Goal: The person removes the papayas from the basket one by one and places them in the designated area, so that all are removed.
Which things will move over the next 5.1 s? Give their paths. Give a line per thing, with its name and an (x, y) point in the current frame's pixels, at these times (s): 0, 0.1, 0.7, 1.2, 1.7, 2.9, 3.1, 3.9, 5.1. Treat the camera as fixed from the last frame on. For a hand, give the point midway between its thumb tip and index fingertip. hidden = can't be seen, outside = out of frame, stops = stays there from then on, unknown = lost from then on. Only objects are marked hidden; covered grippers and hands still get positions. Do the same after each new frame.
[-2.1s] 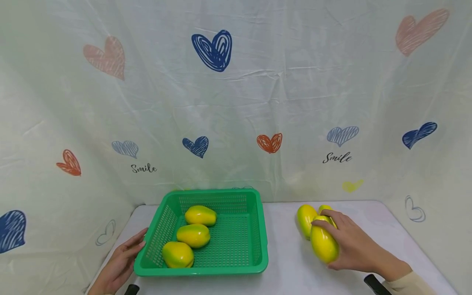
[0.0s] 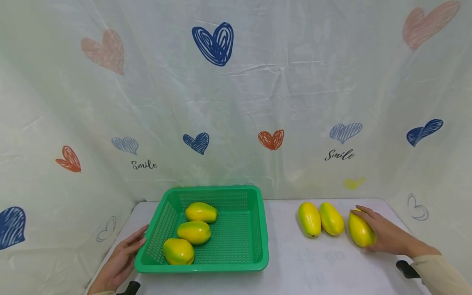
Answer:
yellow-green papaya: (361, 229) (362, 229) (359, 225) (354, 220) stops
right hand: (357, 235) (357, 235) (356, 232) (352, 226) (350, 225) (354, 224) (353, 223) (330, 216) (281, 227)

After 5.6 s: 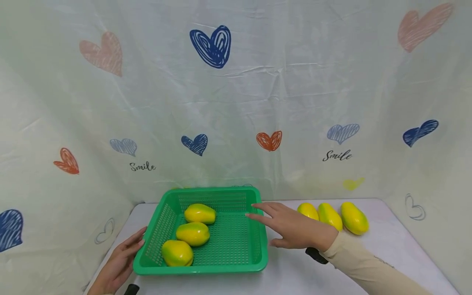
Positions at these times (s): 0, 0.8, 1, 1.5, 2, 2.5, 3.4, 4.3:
yellow-green papaya: (177, 253) (177, 253) (177, 253) (177, 253) (177, 253) (177, 253) (180, 254) (197, 252)
right hand: (257, 233) (227, 239) (219, 240) (202, 240) (186, 248) (175, 259) (174, 263) (192, 262)

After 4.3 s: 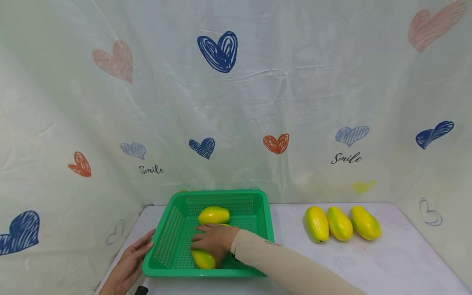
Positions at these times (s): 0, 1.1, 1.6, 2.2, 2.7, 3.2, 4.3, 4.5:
yellow-green papaya: (204, 255) (219, 254) (232, 241) (255, 232) (274, 230) (297, 237) (329, 262) (330, 264)
right hand: (200, 265) (214, 263) (225, 246) (249, 238) (268, 236) (292, 243) (324, 269) (326, 272)

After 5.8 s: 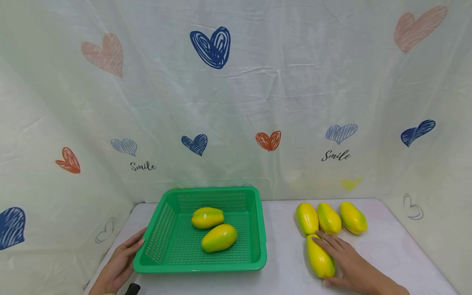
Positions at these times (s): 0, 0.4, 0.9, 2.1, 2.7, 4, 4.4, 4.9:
yellow-green papaya: (320, 257) (322, 256) (321, 255) (309, 244) stops
right hand: (316, 264) (316, 263) (317, 264) (301, 247) (273, 237) (226, 236) (217, 239) (217, 245)

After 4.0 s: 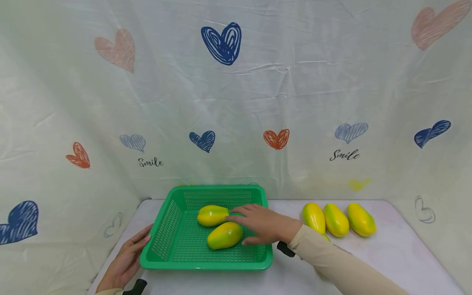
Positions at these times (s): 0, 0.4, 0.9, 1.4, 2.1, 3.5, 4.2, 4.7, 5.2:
yellow-green papaya: (225, 236) (225, 236) (224, 237) (225, 239) (229, 245) (235, 226) (255, 225) (266, 229) (278, 232)
right hand: (232, 234) (223, 237) (222, 243) (224, 244) (226, 250) (229, 234) (247, 232) (259, 238) (270, 241)

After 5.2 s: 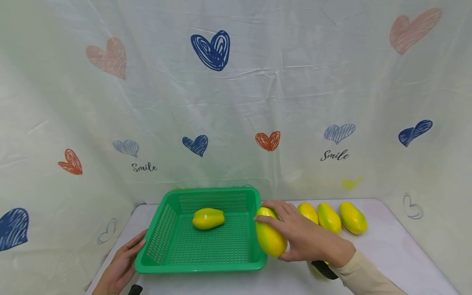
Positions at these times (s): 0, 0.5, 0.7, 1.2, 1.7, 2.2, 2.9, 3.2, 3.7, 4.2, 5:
yellow-green papaya: (271, 233) (285, 239) (292, 240) (314, 242) (335, 243) (347, 245) (354, 253) (354, 257) (356, 262) (355, 263) (350, 257)
right hand: (263, 241) (279, 248) (286, 250) (308, 253) (330, 253) (342, 255) (350, 262) (350, 266) (351, 270) (351, 269) (348, 266)

